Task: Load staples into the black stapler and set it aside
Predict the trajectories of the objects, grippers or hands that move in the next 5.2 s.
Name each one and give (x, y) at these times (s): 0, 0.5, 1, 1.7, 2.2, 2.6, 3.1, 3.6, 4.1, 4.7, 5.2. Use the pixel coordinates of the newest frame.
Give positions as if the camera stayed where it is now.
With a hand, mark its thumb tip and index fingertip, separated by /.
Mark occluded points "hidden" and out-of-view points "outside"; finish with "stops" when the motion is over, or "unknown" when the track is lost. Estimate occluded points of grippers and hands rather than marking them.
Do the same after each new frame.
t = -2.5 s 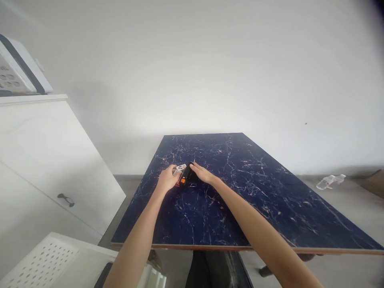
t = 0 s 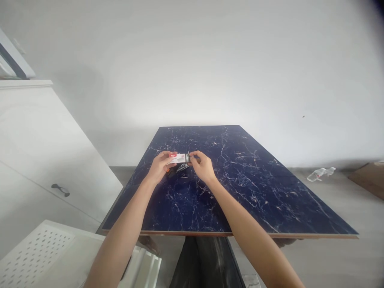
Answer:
red and white staple box: (178, 158) (182, 158) (179, 155) (180, 160) (163, 163) (166, 161) (167, 162) (167, 163) (176, 158) (179, 158) (179, 160)
left hand: (173, 157)/(172, 155) (178, 160)/(176, 158) (174, 156)/(171, 154) (179, 160)/(177, 157) (160, 157)/(160, 159) (162, 158)/(164, 157) (173, 168)/(174, 164) (164, 166)/(166, 161) (172, 158)/(173, 155) (174, 160)/(175, 156) (176, 161)/(176, 158)
right hand: (191, 157)/(189, 156) (193, 157)/(192, 159) (197, 152)/(197, 153) (188, 161)/(189, 163) (192, 160)/(192, 163) (195, 163)/(190, 161) (184, 168)/(184, 164) (193, 160)/(192, 157) (189, 156)/(187, 155) (194, 152)/(193, 152) (191, 157)/(190, 157)

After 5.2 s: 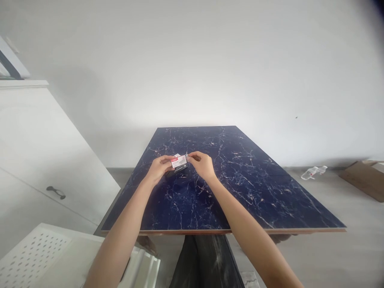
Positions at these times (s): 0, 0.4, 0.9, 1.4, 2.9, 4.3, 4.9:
red and white staple box: (178, 161) (178, 161) (178, 160) (180, 159) (181, 158) (162, 150) (166, 161)
left hand: (175, 161)/(175, 159) (174, 160)/(173, 158) (173, 159)/(172, 157) (176, 160)/(174, 158) (176, 161)/(175, 156) (160, 152)/(159, 152) (168, 169)/(169, 167)
right hand: (189, 158)/(189, 157) (190, 157)/(190, 155) (188, 160)/(188, 157) (188, 156)/(189, 159) (191, 154)/(190, 156) (190, 157)/(188, 156) (184, 169)/(183, 162)

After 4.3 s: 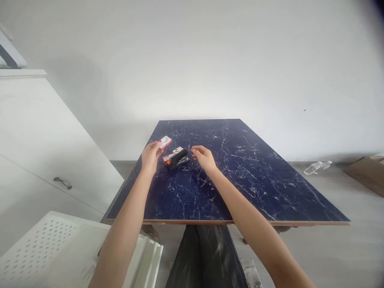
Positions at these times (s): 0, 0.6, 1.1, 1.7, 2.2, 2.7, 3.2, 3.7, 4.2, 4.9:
black stapler with orange button: (177, 159) (180, 159) (180, 160) (180, 161) (185, 163) (192, 164) (193, 163) (202, 161) stops
red and white staple box: (164, 142) (168, 153) (168, 153) (168, 153) (168, 153) (165, 154) (165, 154) (169, 153) (167, 145) (192, 149)
silver strip of staples: hidden hidden hidden hidden (209, 152) (212, 163) (211, 163) (218, 157) (210, 147) (207, 148)
left hand: (162, 145)/(161, 145) (170, 162)/(172, 160) (171, 162)/(171, 160) (172, 161)/(173, 159) (178, 167)/(178, 161) (170, 154)/(169, 150) (185, 169)/(185, 160) (170, 151)/(167, 147) (169, 152)/(165, 148) (185, 152)/(187, 147)
right hand: (193, 151)/(191, 149) (186, 162)/(185, 155) (191, 162)/(190, 158) (197, 162)/(194, 162) (209, 157)/(207, 155) (215, 164)/(214, 162) (215, 164)/(213, 160) (216, 159)/(215, 155) (210, 148)/(208, 146) (202, 150)/(201, 149)

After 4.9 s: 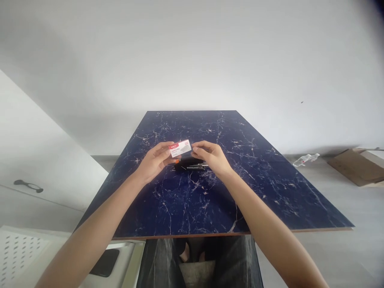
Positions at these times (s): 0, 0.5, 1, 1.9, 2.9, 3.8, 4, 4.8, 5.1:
red and white staple box: (180, 148) (176, 151) (179, 153) (180, 154) (185, 155) (184, 156) (185, 157) (158, 148) (162, 152)
left hand: (171, 152)/(175, 145) (170, 151)/(171, 147) (175, 154)/(173, 152) (175, 155)/(174, 152) (175, 159)/(177, 151) (176, 161)/(177, 153) (178, 163)/(178, 156) (155, 146)/(156, 145) (165, 160)/(163, 148)
right hand: (193, 149)/(192, 147) (196, 151)/(198, 145) (196, 148)/(199, 146) (195, 149)/(195, 148) (196, 152)/(194, 148) (195, 150)/(196, 153) (194, 150)/(196, 153) (207, 146)/(206, 141) (203, 173)/(200, 160)

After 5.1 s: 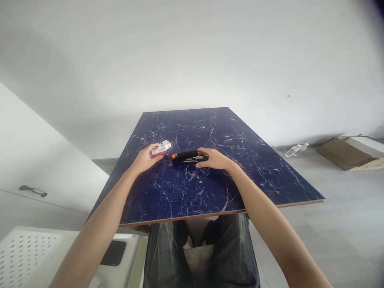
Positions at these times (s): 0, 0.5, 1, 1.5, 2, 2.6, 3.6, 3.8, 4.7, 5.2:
red and white staple box: (159, 149) (172, 156) (177, 150) (177, 150) (177, 150) (177, 150) (175, 154) stops
red and white staple box: (160, 155) (167, 161) (168, 158) stops
red and white staple box: (158, 154) (165, 161) (174, 168) stops
left hand: (163, 155)/(160, 144) (175, 164)/(175, 151) (173, 148)/(174, 142) (179, 164)/(181, 155) (181, 163)/(182, 151) (181, 164)/(182, 151) (172, 154)/(177, 149) (176, 157)/(179, 154) (178, 162)/(182, 162) (172, 157)/(177, 152)
right hand: (197, 164)/(195, 153) (202, 164)/(202, 161) (208, 164)/(205, 159) (210, 157)/(208, 151) (208, 158)/(204, 151) (200, 160)/(203, 144) (200, 161)/(198, 149) (200, 161)/(199, 155) (205, 162)/(202, 157) (208, 162)/(204, 155)

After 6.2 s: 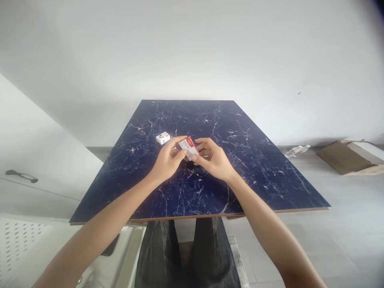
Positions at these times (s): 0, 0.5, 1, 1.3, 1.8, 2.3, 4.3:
red and white staple box: (188, 147) (185, 147) (186, 147) (186, 147) (186, 146) (187, 147) (173, 136)
left hand: (188, 151)/(189, 141) (180, 145)/(179, 144) (181, 145)/(181, 145) (181, 145)/(179, 146) (181, 146)/(179, 139) (182, 147)/(180, 140) (171, 141)/(168, 137)
right hand: (194, 156)/(195, 143) (197, 151)/(198, 146) (200, 153)/(198, 150) (202, 151)/(196, 149) (206, 151)/(198, 148) (201, 152)/(198, 152) (220, 139)/(218, 140)

